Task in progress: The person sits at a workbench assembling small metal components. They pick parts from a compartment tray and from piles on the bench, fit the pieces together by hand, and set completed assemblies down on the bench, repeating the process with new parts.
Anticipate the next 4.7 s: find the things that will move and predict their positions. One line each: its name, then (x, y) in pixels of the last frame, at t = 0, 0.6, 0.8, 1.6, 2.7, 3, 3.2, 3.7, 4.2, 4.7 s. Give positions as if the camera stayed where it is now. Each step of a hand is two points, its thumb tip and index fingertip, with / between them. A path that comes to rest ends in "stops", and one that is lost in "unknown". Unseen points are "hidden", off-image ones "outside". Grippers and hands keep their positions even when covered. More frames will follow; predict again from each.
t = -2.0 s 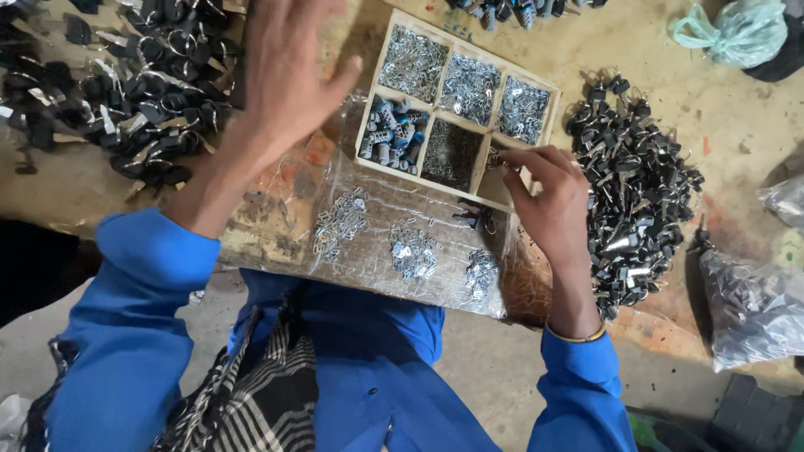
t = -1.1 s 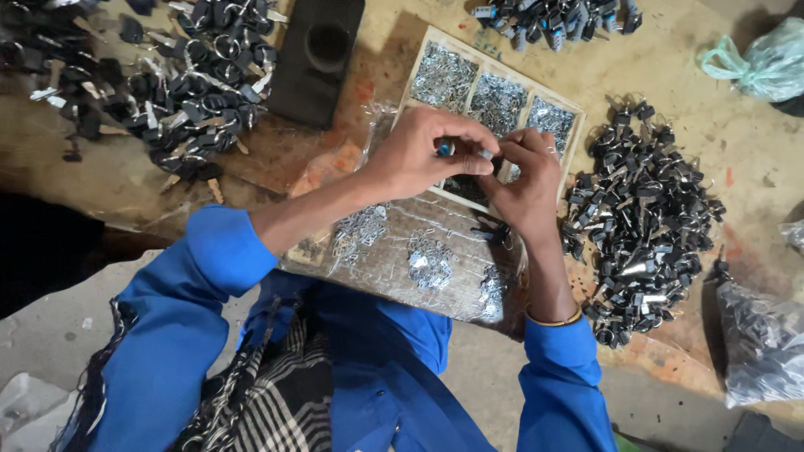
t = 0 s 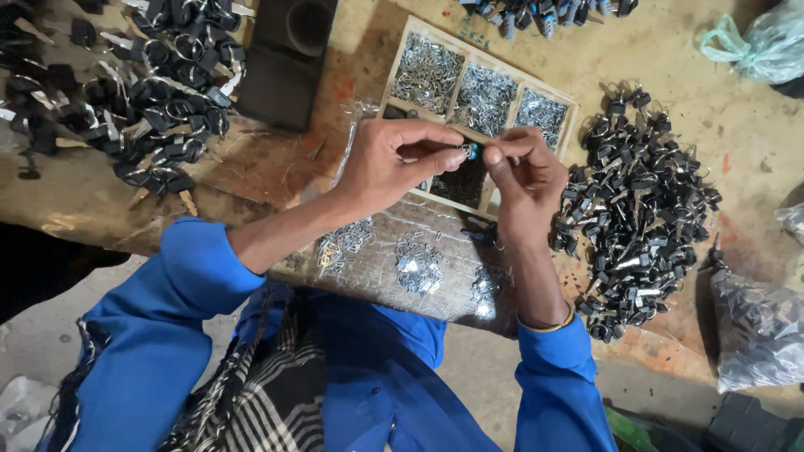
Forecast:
metal lock cylinder with blue end: (469, 152) (457, 155) (455, 155) (453, 157) (451, 163) (459, 153) (459, 154) (461, 158) (459, 159) (455, 160)
right hand: (484, 153)/(486, 151) (476, 155)/(467, 145) (468, 152)/(463, 143) (471, 159)/(462, 149) (467, 171)/(463, 153) (459, 173)/(471, 167) (476, 161)/(478, 154) (481, 152)/(481, 144) (473, 156)/(476, 150) (469, 162)/(468, 150)

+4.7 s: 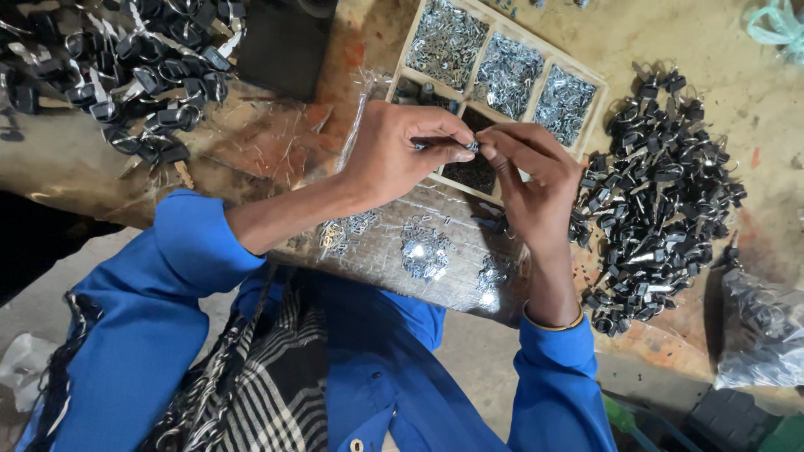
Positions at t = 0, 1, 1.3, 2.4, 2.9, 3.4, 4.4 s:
metal lock cylinder with blue end: (471, 147) (481, 147) (477, 147) (478, 150) (472, 162) (366, 260) (356, 324)
left hand: (468, 153)/(469, 138) (469, 154)/(470, 140) (471, 155)/(471, 141) (466, 157)/(467, 143) (461, 169)/(460, 152) (356, 271)/(347, 252) (350, 332)/(349, 318)
right hand: (487, 149)/(486, 136) (496, 141)/(496, 130) (488, 143)/(494, 137) (490, 172)/(499, 155) (477, 260)/(485, 250) (373, 287)/(404, 255) (384, 331)/(397, 317)

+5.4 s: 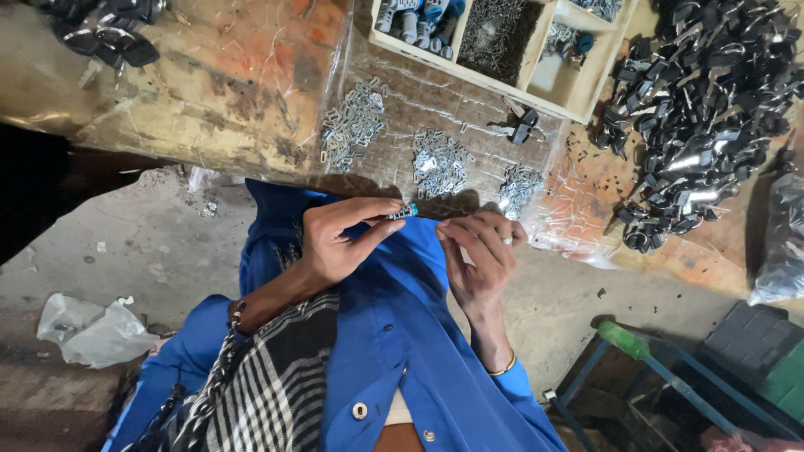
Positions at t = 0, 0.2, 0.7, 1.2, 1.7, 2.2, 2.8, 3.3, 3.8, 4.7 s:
metal lock cylinder with blue end: (402, 211) (407, 210) (408, 210) (409, 214) (407, 212) (388, 204) (405, 213) (395, 208) (389, 199) (355, 190)
left hand: (395, 222)/(394, 203) (400, 222)/(397, 203) (396, 226)/(397, 214) (400, 227)/(397, 207) (397, 226)/(395, 207) (381, 218)/(375, 200) (395, 227)/(395, 208) (387, 223)/(383, 205) (382, 213)/(376, 196) (347, 205)/(339, 190)
right hand: (438, 227)/(444, 225) (434, 224)/(436, 213) (415, 227)/(423, 219) (468, 231)/(475, 226) (420, 222)/(438, 216) (410, 219)/(419, 212) (415, 221)/(427, 215) (418, 226)/(430, 209) (420, 223)/(424, 209) (366, 208)/(378, 184)

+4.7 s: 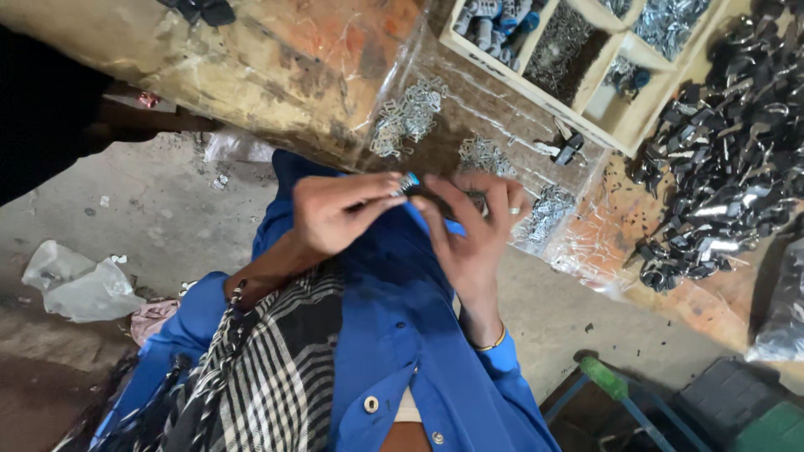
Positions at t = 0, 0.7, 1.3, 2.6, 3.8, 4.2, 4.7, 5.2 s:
metal lock cylinder with blue end: (406, 185) (400, 178) (360, 163) (444, 215) (494, 279) hidden hidden hidden
metal lock cylinder with blue end: hidden hidden hidden hidden hidden hidden outside (569, 9)
black-headed keys on a ring: (565, 149) (565, 149) (565, 149) (572, 154) hidden hidden (647, 244) (570, 152)
left hand: (394, 197)/(391, 182) (385, 194)/(385, 175) (350, 179)/(344, 163) (443, 226)/(452, 193) (434, 278)/(460, 228) (454, 243)/(475, 203) (519, 42)/(528, 10) (544, 19)/outside
right hand: (414, 204)/(433, 182) (410, 197)/(422, 173) (389, 194)/(391, 175) (563, 169)/(585, 155) (568, 203)/(573, 197) (689, 186)/(728, 169) (675, 221)/(678, 225) (589, 159)/(612, 151)

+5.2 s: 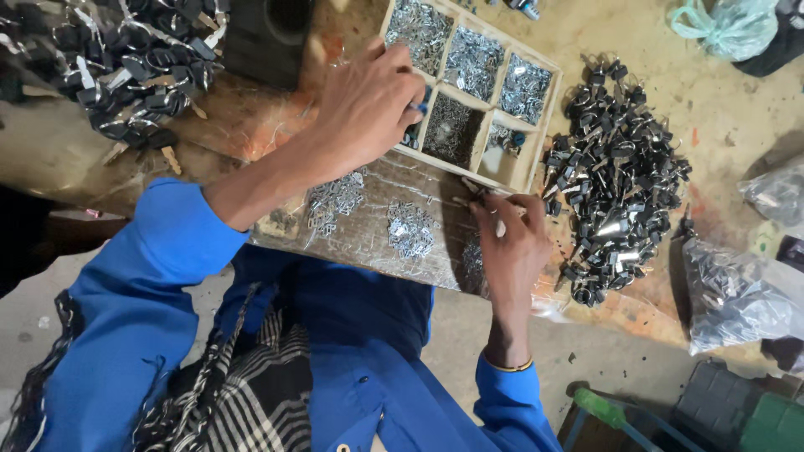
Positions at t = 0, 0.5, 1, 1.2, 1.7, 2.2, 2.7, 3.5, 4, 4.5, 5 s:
metal lock cylinder with blue end: (429, 105) (458, 117) (464, 75) (460, 78) (457, 84) (461, 84) (461, 82) (452, 88) (454, 91) (449, 92) (455, 90)
left hand: (417, 112)/(412, 96) (447, 124)/(457, 101) (453, 83)/(458, 64) (456, 88)/(457, 66) (455, 94)/(453, 77) (453, 96)/(451, 77) (454, 94)/(451, 77) (453, 96)/(449, 79) stops
right hand: (480, 206)/(493, 197) (461, 144)/(472, 134) (492, 71)/(496, 75) (480, 79)/(479, 71) (472, 83)/(472, 74) (469, 104)/(477, 88) (481, 81)/(490, 72) (462, 96)/(463, 85) (472, 96)/(468, 85) (456, 105)/(459, 88) (465, 97)/(467, 86)

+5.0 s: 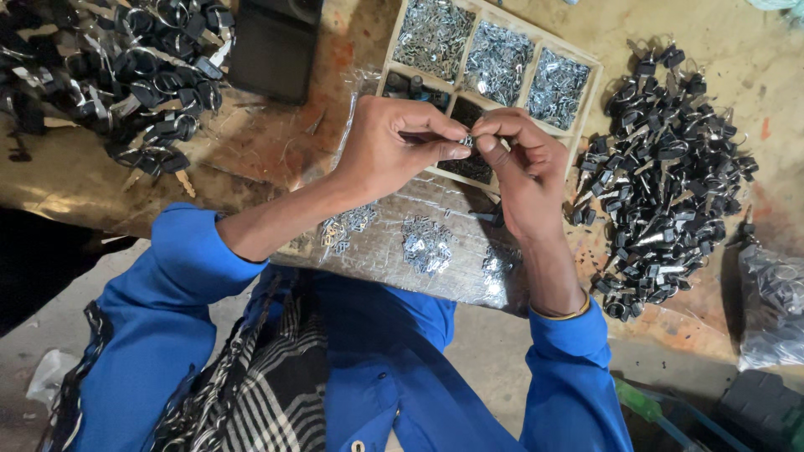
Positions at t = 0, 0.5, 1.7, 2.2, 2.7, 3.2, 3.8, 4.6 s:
metal lock cylinder with blue end: (466, 141) (474, 138) (470, 139) (471, 138) (472, 140) (472, 139) (466, 144) (375, 297)
left hand: (463, 149)/(462, 134) (460, 146)/(458, 133) (461, 149)/(455, 135) (460, 147)/(457, 135) (462, 149)/(456, 137) (461, 147)/(458, 135) (457, 152)/(451, 141) (365, 308)/(364, 290)
right hand: (478, 145)/(480, 134) (479, 152)/(487, 135) (492, 138)/(490, 128) (501, 128)/(506, 119) (492, 136)/(490, 129) (492, 150)/(473, 124) (494, 242)/(496, 231) (412, 325)/(417, 317)

